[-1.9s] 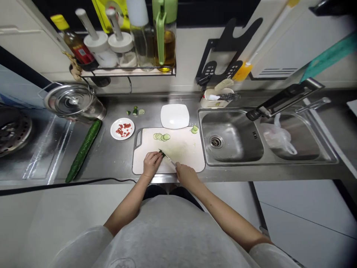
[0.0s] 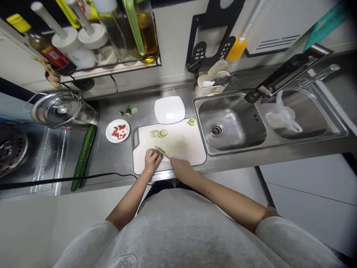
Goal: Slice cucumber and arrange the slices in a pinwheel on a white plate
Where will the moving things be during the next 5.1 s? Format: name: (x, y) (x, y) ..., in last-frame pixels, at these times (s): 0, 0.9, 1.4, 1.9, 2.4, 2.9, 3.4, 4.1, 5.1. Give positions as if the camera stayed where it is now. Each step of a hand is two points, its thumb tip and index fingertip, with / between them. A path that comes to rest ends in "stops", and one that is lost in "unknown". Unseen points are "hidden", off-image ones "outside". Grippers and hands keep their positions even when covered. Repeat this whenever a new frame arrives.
kitchen knife with black handle: (171, 159) (169, 158) (169, 157) (169, 155) (169, 156) (187, 149) (192, 150) (204, 153) (178, 158)
thin cucumber slice: hidden hidden hidden hidden hidden (169, 144) (172, 149) (165, 133) (164, 133)
left hand: (160, 153)/(160, 156) (160, 153)/(160, 155) (160, 153)/(161, 155) (160, 153)/(161, 155) (160, 153)/(161, 153) (165, 153)/(162, 144) (170, 152)/(172, 151) (163, 131)/(164, 132) (159, 155)/(160, 151)
right hand: (175, 165)/(173, 164) (173, 165)/(171, 161) (173, 165)/(170, 161) (172, 159)/(170, 159) (173, 159)/(171, 159) (184, 150)/(179, 144) (189, 151)/(185, 145) (204, 152)/(202, 147) (180, 160)/(179, 158)

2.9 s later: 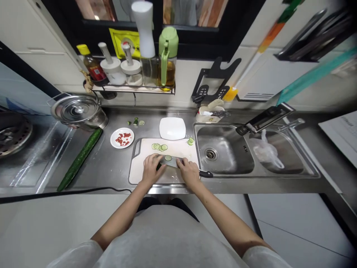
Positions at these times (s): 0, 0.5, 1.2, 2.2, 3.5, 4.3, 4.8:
kitchen knife with black handle: (184, 165) (188, 166) (198, 171) (174, 172) (167, 173) (166, 171) (164, 169)
thin cucumber slice: (168, 158) (171, 162) (165, 148) stops
left hand: (164, 165)/(162, 156) (168, 165)/(170, 164) (164, 145)/(164, 146) (157, 166)/(158, 163) (158, 166)/(158, 167) stops
right hand: (181, 165)/(177, 159) (185, 167)/(182, 161) (199, 171)/(197, 166) (176, 175)/(175, 173) (172, 178)/(169, 177) (169, 176)/(166, 176) unknown

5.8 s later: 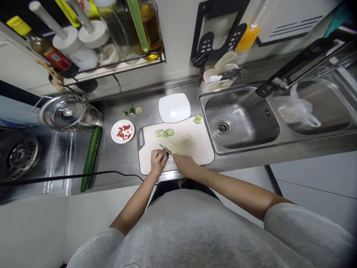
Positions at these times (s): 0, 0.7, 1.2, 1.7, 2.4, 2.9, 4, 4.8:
kitchen knife with black handle: (173, 156) (173, 156) (172, 154) (177, 156) (201, 150) (213, 152) (212, 151) (209, 147)
short cucumber piece: (165, 154) (165, 153) (164, 152) (160, 163) (143, 189) (143, 189) (160, 166) (137, 138)
thin cucumber slice: hidden hidden hidden (171, 151) (183, 151) (172, 134) stops
left hand: (165, 153)/(166, 155) (165, 153)/(166, 154) (165, 153)/(166, 154) (166, 154)/(167, 152) (182, 155)/(185, 151) (170, 133)/(172, 133) (169, 159)/(166, 149) (144, 138)/(137, 132)
right hand: (178, 161)/(175, 160) (178, 160)/(175, 159) (178, 159)/(175, 158) (182, 158)/(179, 156) (198, 151)/(192, 145) (214, 152)/(208, 147) (212, 151)/(207, 146) (208, 146)/(203, 142)

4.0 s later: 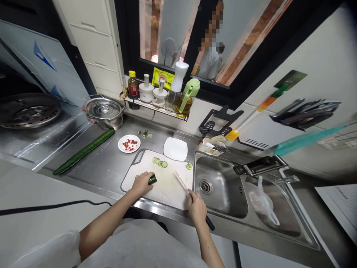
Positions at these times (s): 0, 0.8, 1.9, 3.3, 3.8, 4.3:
kitchen knife with black handle: (190, 196) (189, 190) (189, 193) (171, 191) (162, 193) (161, 193)
short cucumber piece: (152, 179) (141, 152) (139, 154) stops
thin cucumber slice: (164, 164) (164, 164) (164, 163) (151, 177) stops
left hand: (153, 184)/(154, 175) (142, 156)/(140, 149) (166, 164)/(166, 163) (148, 174)/(151, 173) stops
right hand: (191, 194)/(188, 190) (189, 189)/(186, 184) (187, 187)/(186, 192) (172, 193)/(171, 192) (166, 198)/(163, 196) (164, 197)/(162, 194)

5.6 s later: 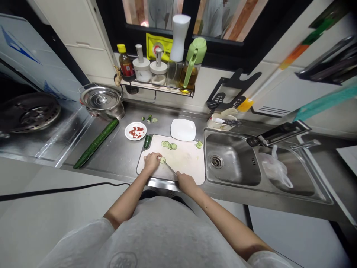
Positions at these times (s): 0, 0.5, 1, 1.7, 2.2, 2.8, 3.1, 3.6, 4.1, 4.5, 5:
kitchen knife with black handle: (176, 173) (187, 182) (192, 177) (199, 178) (198, 177) (195, 175) (181, 172) (175, 171) stops
thin cucumber slice: (163, 160) (164, 162) (159, 160) (153, 157) stops
thin cucumber slice: hidden hidden hidden (175, 147) (176, 147) (166, 161) stops
left hand: (159, 159)/(161, 157) (161, 160)/(163, 160) (152, 154)/(154, 151) (175, 145)/(174, 145) (175, 146)/(175, 146) (164, 158)/(165, 158) (160, 155)/(162, 155) stops
right hand: (182, 180)/(178, 177) (190, 186)/(188, 185) (194, 180)/(193, 179) (200, 181)/(199, 179) (200, 180)/(199, 175) (196, 177)/(195, 175) (186, 176)/(183, 174) (180, 175)/(177, 172) (180, 176)/(177, 173) (178, 175)/(174, 172) (181, 177)/(177, 174)

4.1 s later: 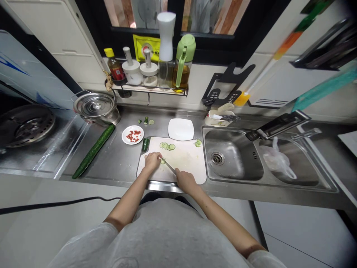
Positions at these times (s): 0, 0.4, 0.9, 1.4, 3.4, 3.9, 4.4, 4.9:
kitchen knife with black handle: (175, 172) (173, 170) (174, 171) (179, 177) (203, 180) (197, 175) (198, 177) (189, 174)
thin cucumber slice: (163, 161) (163, 160) (163, 160) (165, 161) (197, 145) stops
left hand: (159, 159)/(162, 158) (159, 159)/(162, 158) (160, 160)/(161, 158) (161, 161)/(160, 158) (186, 141)/(187, 140) (173, 147)/(172, 145) (170, 149)/(171, 148) (167, 151)/(169, 150)
right hand: (180, 177)/(177, 174) (179, 177)/(175, 173) (181, 179)/(177, 175) (184, 183)/(181, 179) (205, 182)/(203, 180) (199, 178)/(198, 176) (200, 180)/(199, 178) (191, 176)/(190, 176)

